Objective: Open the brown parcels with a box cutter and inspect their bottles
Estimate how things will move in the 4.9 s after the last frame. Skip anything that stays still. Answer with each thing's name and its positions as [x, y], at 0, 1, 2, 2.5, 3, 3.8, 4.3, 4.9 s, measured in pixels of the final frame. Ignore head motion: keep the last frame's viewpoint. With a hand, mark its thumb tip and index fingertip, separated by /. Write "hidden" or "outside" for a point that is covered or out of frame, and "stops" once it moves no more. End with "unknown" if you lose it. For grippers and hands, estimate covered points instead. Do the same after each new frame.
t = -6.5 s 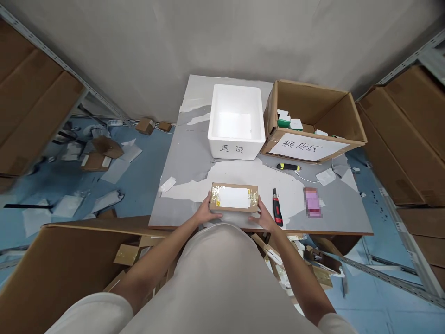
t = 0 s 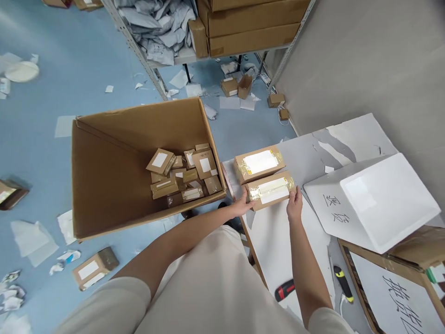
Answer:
brown taped parcel with several white labels: [161, 161] [161, 161] [157, 164] [97, 142] [174, 202] [275, 217] [271, 212] [274, 213]
left hand: [258, 203]/[244, 187] [152, 174]/[149, 176] [144, 169]/[146, 173] [17, 162]/[57, 153] [93, 239]/[143, 193] [261, 226]/[254, 218] [252, 219]/[247, 212] [255, 222]/[251, 215]

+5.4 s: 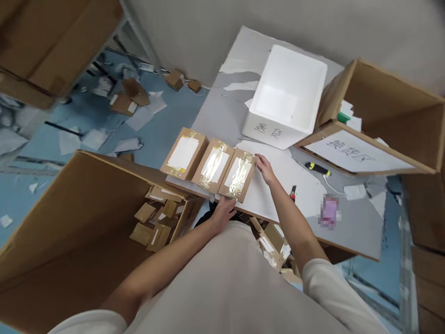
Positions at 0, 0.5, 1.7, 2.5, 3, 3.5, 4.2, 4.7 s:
brown taped parcel with several white labels: [238, 175] [266, 194] [265, 187] [264, 186] [267, 192] [268, 189] [265, 192] [264, 189]
left hand: [235, 202]/[231, 194] [252, 202]/[244, 184] [250, 183]/[246, 177] [244, 195]/[245, 185] [251, 189]/[248, 185] [251, 194]/[249, 180] [246, 185]/[246, 181] [240, 188]/[242, 181]

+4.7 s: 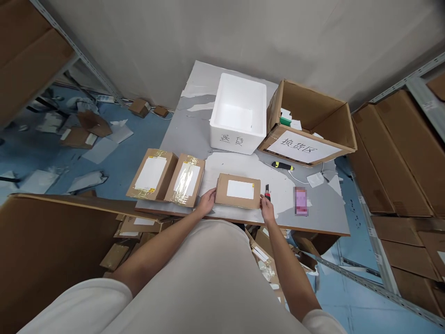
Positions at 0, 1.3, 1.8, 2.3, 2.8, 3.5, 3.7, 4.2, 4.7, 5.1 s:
brown taped parcel with several white labels: [238, 191] [245, 186] [243, 186] [243, 185] [243, 183] [244, 186] stops
red and black box cutter: [268, 195] [267, 198] [247, 185] [242, 187] [244, 184] [280, 197] [289, 197] [278, 201] stops
left hand: [215, 195]/[217, 188] [230, 196]/[229, 186] [229, 199]/[238, 196] [230, 198]/[238, 195] [228, 197]/[237, 195] [227, 198]/[237, 195] [231, 200]/[238, 196] [241, 201]/[241, 174] stops
right hand: [262, 198]/[258, 194] [265, 207]/[273, 198] [255, 192]/[249, 181] [253, 192]/[238, 183] [254, 189]/[239, 182] [298, 205]/[278, 194] [296, 208]/[289, 194] [279, 211]/[279, 198] stops

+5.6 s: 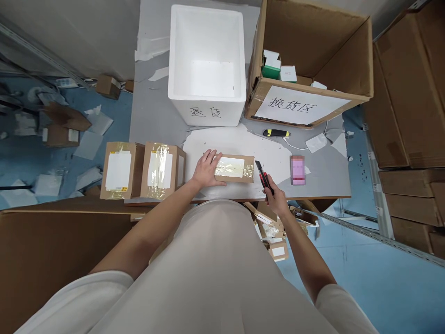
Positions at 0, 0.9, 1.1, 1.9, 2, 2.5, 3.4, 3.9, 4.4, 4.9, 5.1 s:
red and black box cutter: [264, 179] [262, 187] [262, 196] [250, 177] [254, 185] [260, 172] [259, 178] [257, 175] [256, 180] [259, 192] [269, 184]
left hand: [226, 184]/[221, 154] [227, 183]/[222, 154] [226, 184]/[222, 154] [223, 184]/[211, 166] [222, 169]/[212, 151] [209, 162]/[201, 161] [230, 182]/[226, 153] [230, 182]/[226, 154] [230, 182]/[226, 154] [231, 183]/[226, 153] [226, 187]/[214, 157]
right hand: [266, 188]/[268, 176] [269, 198]/[265, 182] [269, 205]/[265, 189] [250, 181]/[248, 178] [253, 188]/[251, 187] [258, 173]/[257, 171] [263, 188]/[264, 173] [260, 190]/[261, 173] [262, 199]/[258, 179] [264, 207]/[264, 190] [267, 194]/[275, 183]

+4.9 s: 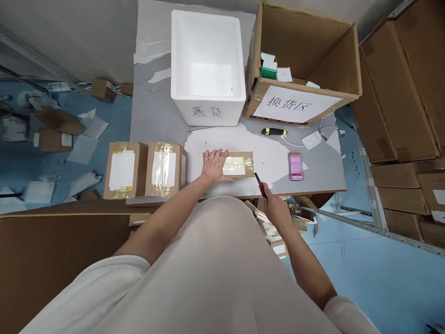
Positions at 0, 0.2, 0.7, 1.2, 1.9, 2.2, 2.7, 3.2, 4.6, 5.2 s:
brown taped parcel with several white labels: [232, 165] [232, 167] [231, 175] [229, 176] [232, 170] [232, 169] [235, 171] [238, 172] [242, 173] [226, 151]
red and black box cutter: [261, 187] [270, 179] [263, 167] [257, 182] [239, 169] [229, 172] [246, 172] [273, 180] hidden [268, 184]
left hand: [234, 180]/[228, 151] [229, 184]/[217, 155] [207, 174]/[206, 171] [213, 196]/[209, 186] [221, 185]/[229, 181] [222, 184]/[229, 180] [221, 185]/[230, 180] [222, 184]/[231, 180] [234, 186]/[237, 159] [231, 174]/[209, 153]
right hand: [267, 201]/[266, 185] [269, 189]/[276, 178] [261, 173]/[258, 170] [258, 185]/[255, 181] [245, 174]/[241, 167] [235, 174]/[234, 172] [263, 173]/[255, 172] [290, 186]/[282, 183] unknown

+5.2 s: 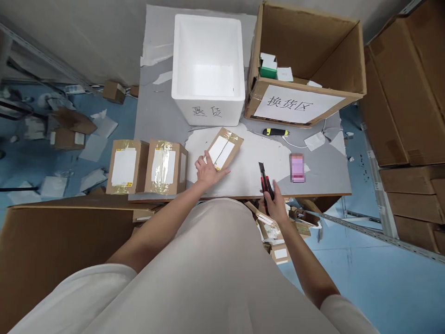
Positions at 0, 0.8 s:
brown taped parcel with several white labels: [224, 150] [224, 163]
red and black box cutter: [266, 184] [245, 185]
left hand: [229, 173]/[207, 153] [213, 150]/[209, 142]
right hand: [265, 191]/[269, 182] [247, 184]/[247, 184]

